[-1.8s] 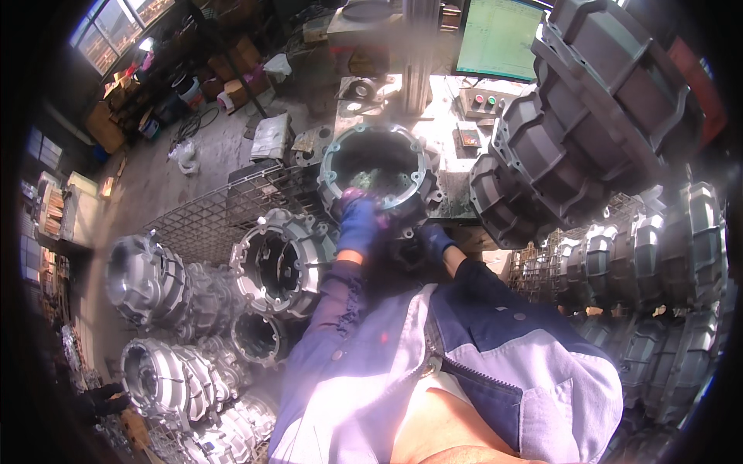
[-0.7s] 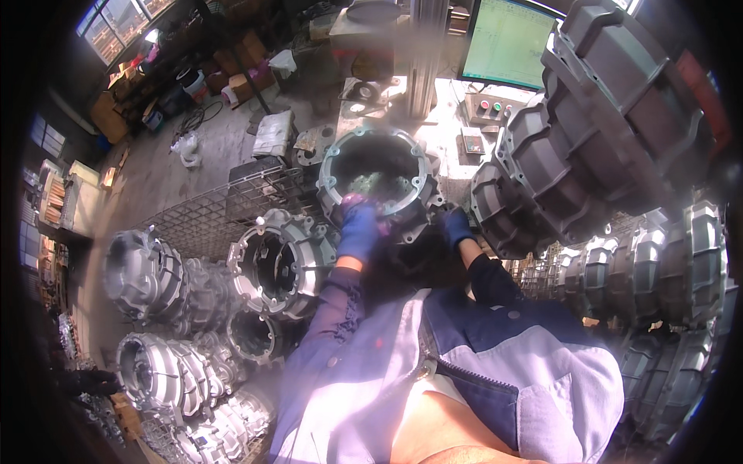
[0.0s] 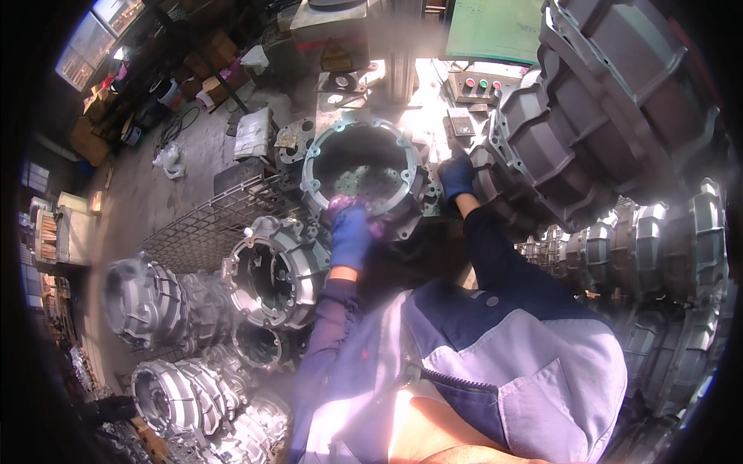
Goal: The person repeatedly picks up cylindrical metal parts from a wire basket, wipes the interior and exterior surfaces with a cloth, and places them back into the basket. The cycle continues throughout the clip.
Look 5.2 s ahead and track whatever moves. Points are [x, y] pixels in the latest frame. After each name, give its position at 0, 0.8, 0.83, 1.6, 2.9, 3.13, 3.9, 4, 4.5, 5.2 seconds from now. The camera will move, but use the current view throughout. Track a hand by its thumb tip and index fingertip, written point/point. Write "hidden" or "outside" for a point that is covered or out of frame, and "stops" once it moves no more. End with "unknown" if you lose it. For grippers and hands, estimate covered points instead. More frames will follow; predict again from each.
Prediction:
cylindrical cast metal housing: [363, 177] [365, 182] [365, 182] [365, 172] [365, 176] [366, 176] [365, 178] [366, 178] [369, 176] [321, 286]
left hand: [377, 225]/[370, 213] [373, 221]/[369, 213] [375, 222]/[369, 212] [388, 200]/[374, 186] [378, 221]/[369, 208] [380, 219]/[368, 205] [382, 223]/[370, 208] [385, 222]/[371, 208] [410, 205]/[397, 198] [402, 321]/[394, 321]
right hand: [442, 160]/[446, 160] [441, 157]/[442, 151] [441, 162]/[443, 154] [413, 213]/[416, 213] [399, 233]/[399, 236] [400, 227]/[398, 239] [405, 229]/[399, 240] [406, 231]/[398, 241] [406, 252]/[402, 246] [410, 305]/[408, 305]

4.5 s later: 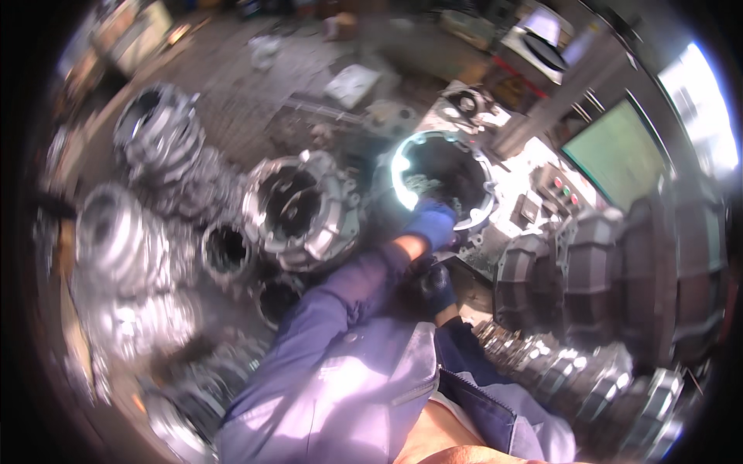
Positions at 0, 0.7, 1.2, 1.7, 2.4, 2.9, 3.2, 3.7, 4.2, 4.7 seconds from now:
cylindrical cast metal housing: [439, 191] [344, 247] [173, 433] [169, 448] [184, 453] [188, 462] [183, 448] [175, 449] stops
cylindrical cast metal housing: [281, 300] [281, 300] [281, 300] [281, 300] [280, 304] [265, 311] [241, 342] [230, 386] [371, 341] [445, 202]
left hand: [455, 239]/[447, 225] [393, 325]/[385, 321] [206, 433]/[194, 431] [189, 455]/[183, 451] outside outside outside [222, 431]/[179, 424] [319, 358]/[318, 347] [389, 233]/[381, 213]
right hand: [419, 273]/[419, 266] [394, 318]/[391, 316] [239, 442]/[242, 437] [262, 434]/[266, 433] [299, 327]/[301, 323] [273, 336]/[284, 328] [241, 332]/[243, 328] [233, 390]/[240, 381] [339, 375]/[357, 357] [420, 205]/[426, 208]

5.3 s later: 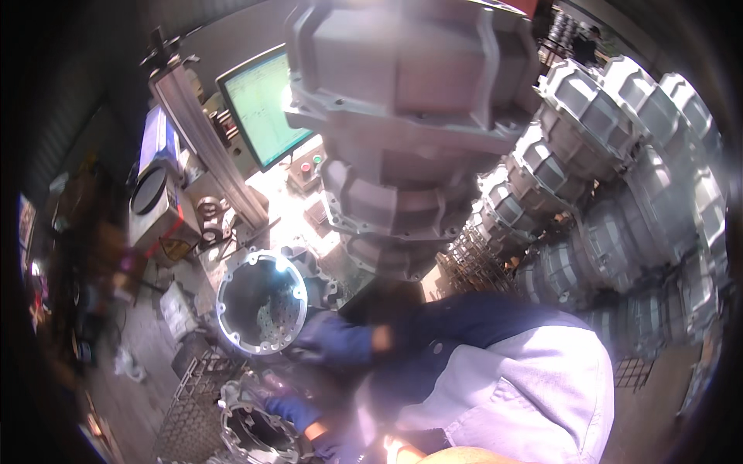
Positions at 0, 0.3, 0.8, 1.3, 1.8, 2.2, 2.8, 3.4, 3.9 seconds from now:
cylindrical cast metal housing: [269, 302] [269, 307] [271, 314] stops
left hand: [294, 350]/[267, 342] [309, 331]/[284, 323] [315, 324]/[293, 319] [317, 328]/[295, 319] [308, 330]/[293, 317] [310, 325]/[291, 318] [308, 324]/[291, 317] [307, 332]/[293, 319] [308, 332]/[292, 320]
right hand: [304, 350]/[307, 343] [347, 351]/[340, 351] [345, 349]/[333, 345] [347, 343]/[338, 336] [351, 340]/[340, 333] [353, 344]/[347, 334] [353, 348]/[336, 343] [349, 335]/[342, 329] [310, 248]/[311, 225]

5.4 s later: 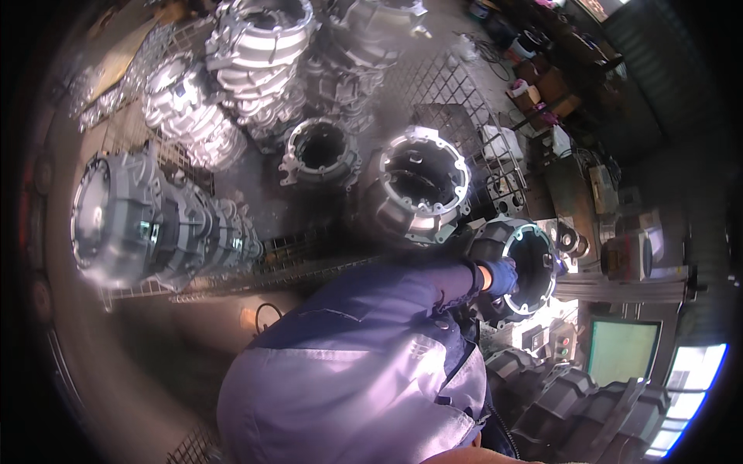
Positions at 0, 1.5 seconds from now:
left hand: [493, 300]/[507, 290] [477, 289]/[494, 279]

